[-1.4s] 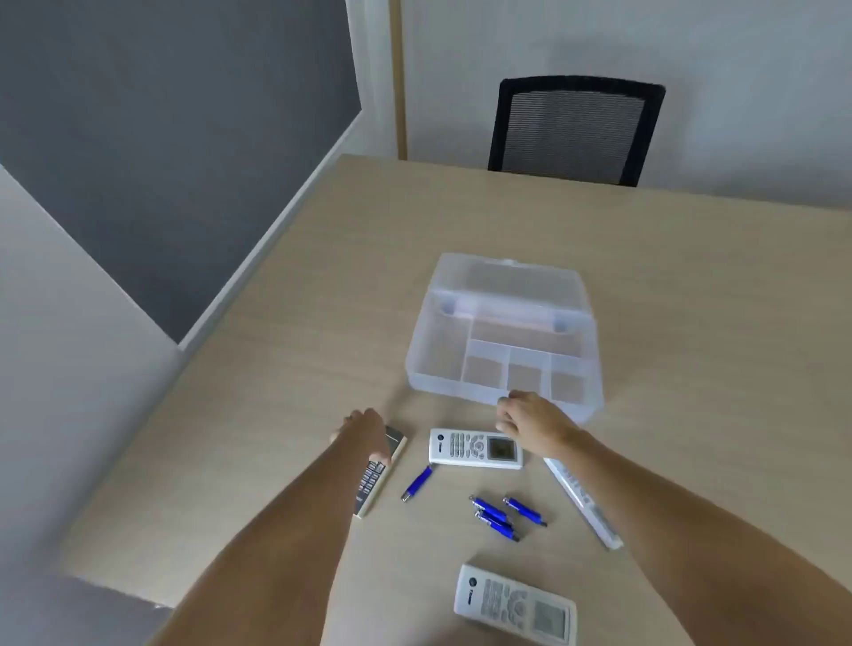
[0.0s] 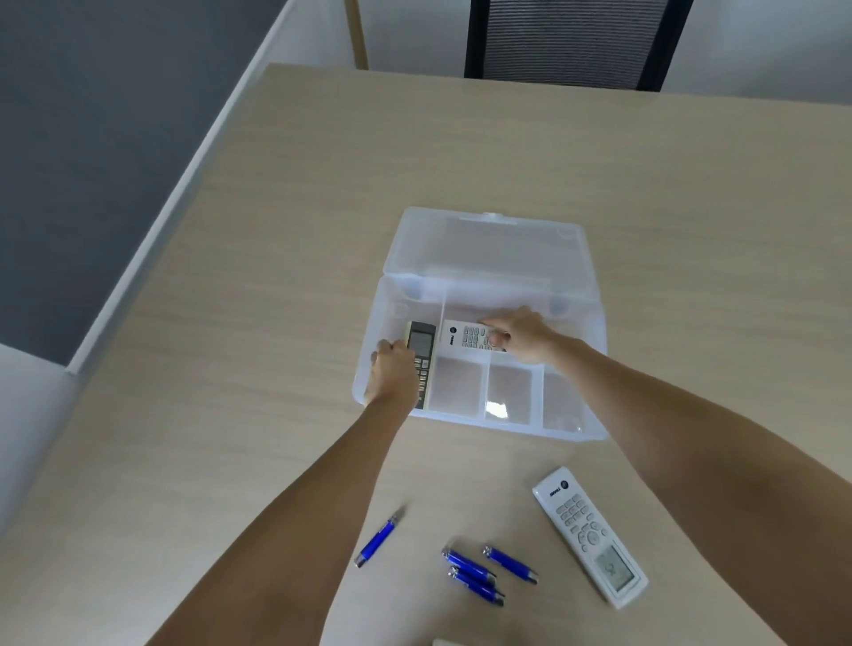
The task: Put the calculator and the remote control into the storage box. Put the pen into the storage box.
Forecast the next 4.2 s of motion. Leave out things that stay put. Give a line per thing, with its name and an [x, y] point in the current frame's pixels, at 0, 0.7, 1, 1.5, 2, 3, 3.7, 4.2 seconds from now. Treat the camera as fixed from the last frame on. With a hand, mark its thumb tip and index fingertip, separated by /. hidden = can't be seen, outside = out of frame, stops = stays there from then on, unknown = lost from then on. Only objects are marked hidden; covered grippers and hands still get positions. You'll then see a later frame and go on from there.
white remote control: [590, 535] [579, 513] [612, 536] [706, 415] [606, 371] [494, 331] [495, 339] [495, 339]
white remote control: outside outside outside [522, 316] [497, 338] hidden hidden hidden
blue pen: [379, 537] [379, 537] [379, 537] [379, 537] [379, 537] [379, 537] [399, 531] hidden
blue pen: [510, 563] [510, 563] [510, 563] [510, 563] [510, 563] [510, 563] [511, 529] [512, 524]
blue pen: [469, 563] [469, 563] [469, 563] [469, 563] [469, 563] [469, 563] [469, 563] [503, 532]
left hand: [401, 364]/[400, 358] outside/[499, 615] outside [536, 331]/[535, 288] [502, 343]/[513, 325] [367, 343]/[361, 316] [396, 535]/[394, 530] [458, 606]/[461, 571]
right hand: [494, 333]/[482, 324] [584, 574]/[610, 526] [606, 576]/[621, 546] [701, 445]/[698, 413] [601, 391]/[605, 364] [468, 322]/[476, 308] [518, 546]/[522, 531] [521, 537]/[523, 543]

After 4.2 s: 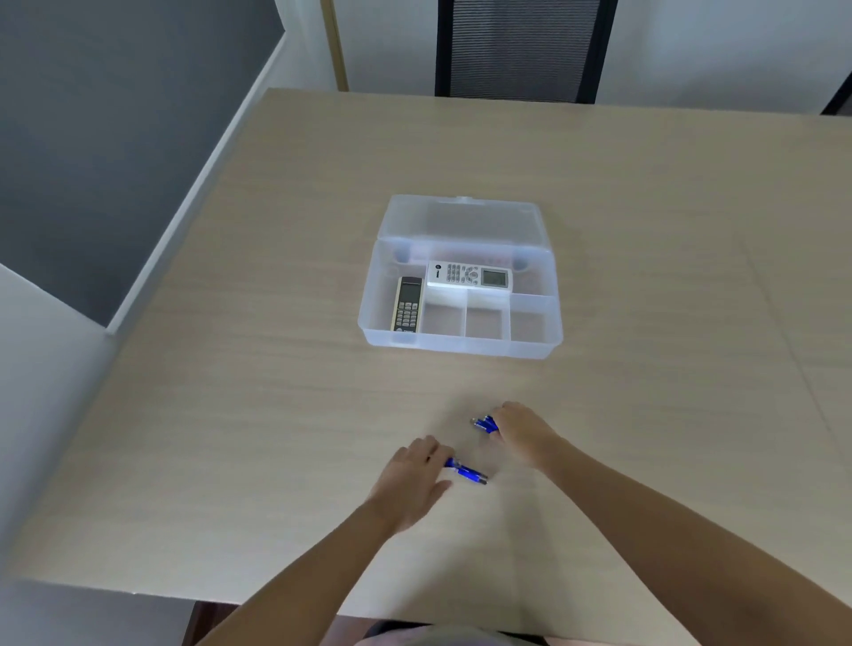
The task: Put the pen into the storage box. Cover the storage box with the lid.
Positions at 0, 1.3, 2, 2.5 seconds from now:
left hand: [450, 476]/[451, 454] [536, 328]/[536, 326] [447, 334]/[370, 300] [358, 263]/[370, 289]
right hand: [497, 429]/[500, 436] [543, 235]/[554, 239] [542, 189]/[555, 201] [544, 296]/[553, 295]

